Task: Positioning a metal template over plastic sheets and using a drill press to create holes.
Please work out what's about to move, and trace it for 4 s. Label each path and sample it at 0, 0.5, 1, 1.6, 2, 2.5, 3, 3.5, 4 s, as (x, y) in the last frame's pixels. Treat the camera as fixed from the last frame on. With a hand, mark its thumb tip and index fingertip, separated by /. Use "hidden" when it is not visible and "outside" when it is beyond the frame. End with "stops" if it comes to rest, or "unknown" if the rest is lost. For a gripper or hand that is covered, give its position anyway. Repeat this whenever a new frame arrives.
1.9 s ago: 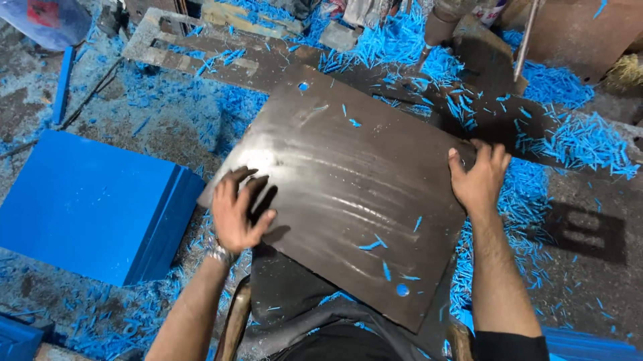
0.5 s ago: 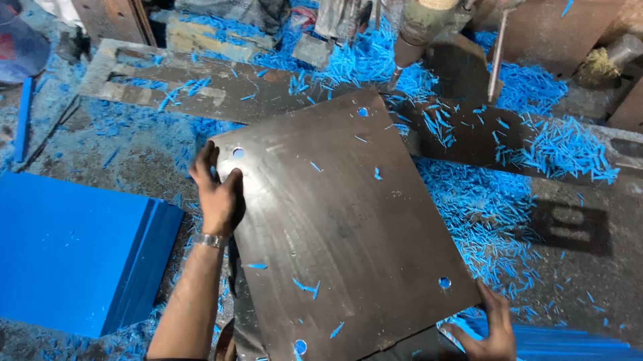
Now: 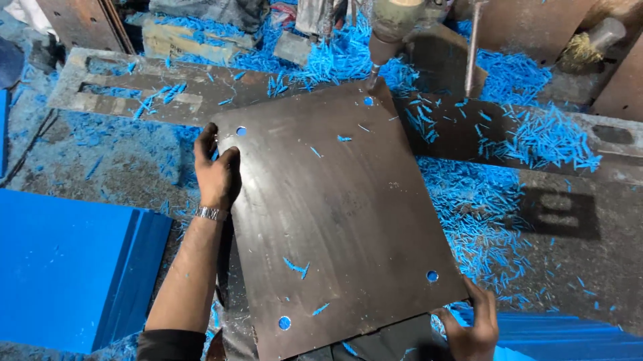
brown metal template with plastic sheets stack: (337, 216) (336, 211) (337, 203) (336, 204) (337, 204) (337, 206) (340, 208) (344, 198) (339, 209)
left hand: (233, 154)/(214, 128) (230, 143)/(223, 141) (231, 141)/(222, 139) (233, 137)/(223, 139) (234, 138)/(223, 138) (238, 138)/(221, 137) (354, 114)/(328, 77) (359, 109)/(328, 75) (357, 112)/(326, 83)
right hand: (435, 314)/(464, 282) (431, 304)/(460, 270) (432, 294)/(463, 262) (430, 298)/(462, 270) (429, 297)/(463, 268) (432, 303)/(464, 273) (436, 307)/(469, 275) (443, 291)/(473, 261) (441, 305)/(468, 269)

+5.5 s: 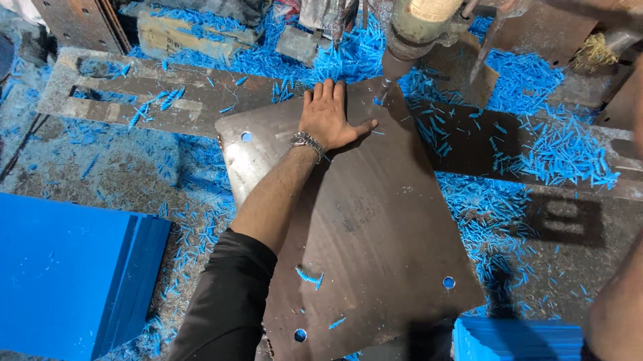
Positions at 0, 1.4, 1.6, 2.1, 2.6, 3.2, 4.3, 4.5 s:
drill press feed handle: hidden (537, 74) (531, 79) (528, 80) (522, 77) (521, 80) (509, 80) (510, 84)

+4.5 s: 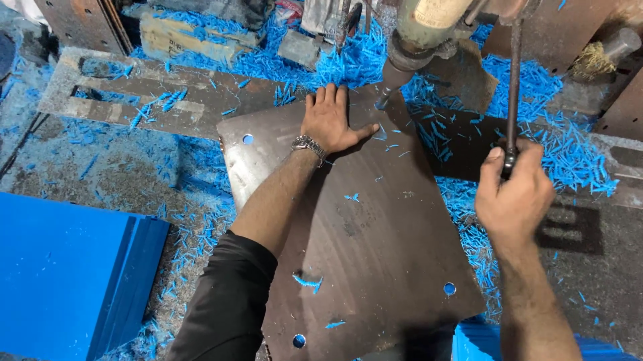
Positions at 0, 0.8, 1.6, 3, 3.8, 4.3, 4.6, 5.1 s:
drill press feed handle: (513, 90) (506, 92) (500, 85) (492, 80) (491, 72) (490, 71) (486, 71) (484, 66)
right hand: (494, 152)/(511, 143) (485, 151)/(499, 145) (475, 145)/(488, 142) (458, 137)/(478, 133) (455, 124)/(478, 119) (452, 118)/(474, 115) (450, 114)/(474, 112) (451, 103)/(469, 101)

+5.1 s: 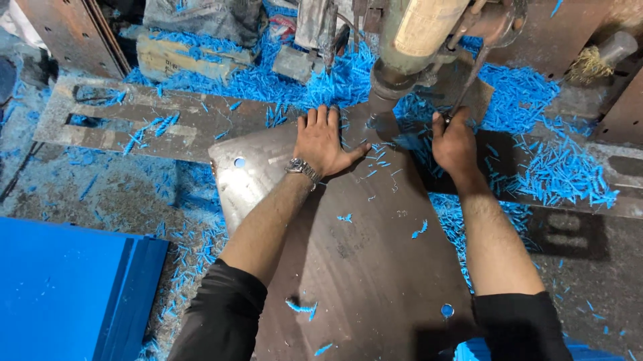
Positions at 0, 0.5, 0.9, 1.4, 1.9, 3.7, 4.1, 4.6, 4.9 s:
brown metal template with plastic sheets stack: (342, 243) (342, 241) (341, 242) (341, 241) (340, 243) (341, 247) (339, 259) (339, 256) (335, 250)
drill press feed handle: (469, 80) (468, 75) (467, 71) (467, 64) (472, 55) hidden (483, 110) stops
left hand: (367, 149)/(333, 109) (367, 148)/(333, 111) (365, 148)/(332, 110) (365, 148)/(331, 111) (365, 148)/(331, 110) (364, 151)/(331, 110) (388, 175)/(350, 128) outside/(363, 342) outside
right hand: (439, 117)/(457, 114) (434, 109)/(453, 104) (434, 96)/(458, 89) (437, 86)/(464, 75) (445, 77)/(471, 61) unknown

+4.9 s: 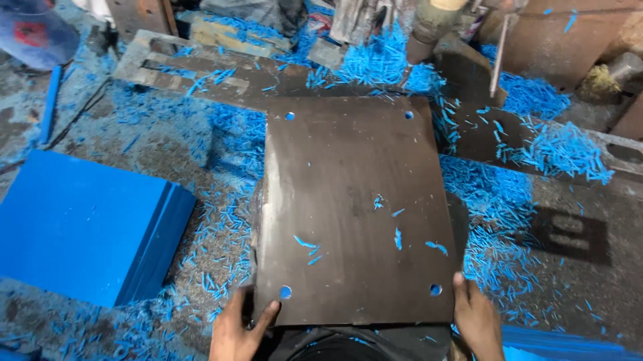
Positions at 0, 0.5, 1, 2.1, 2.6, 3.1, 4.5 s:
brown metal template with plastic sheets stack: (356, 206) (285, 209) (273, 201) (290, 212) (332, 209) (334, 202) (341, 194)
left hand: (275, 301)/(246, 292) (151, 240)/(157, 235) (165, 241)/(173, 238) (175, 232)/(181, 230) (221, 187)/(222, 185) (225, 177)/(215, 181) (385, 117)/(358, 88)
right hand: (458, 279)/(461, 290) (343, 305)/(332, 310) (313, 319)/(307, 331) (397, 241)/(386, 247) (425, 261)/(409, 263) (424, 264)/(409, 262) (397, 259)/(388, 260)

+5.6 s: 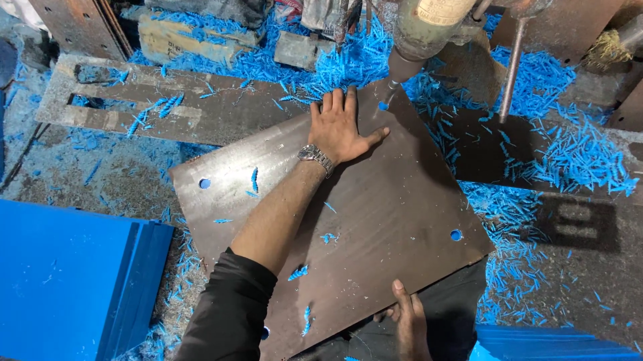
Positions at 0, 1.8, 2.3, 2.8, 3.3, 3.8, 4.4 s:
drill press feed handle: (511, 70) (511, 70) (581, 49) (583, 66) (562, 81) (559, 82) (553, 82)

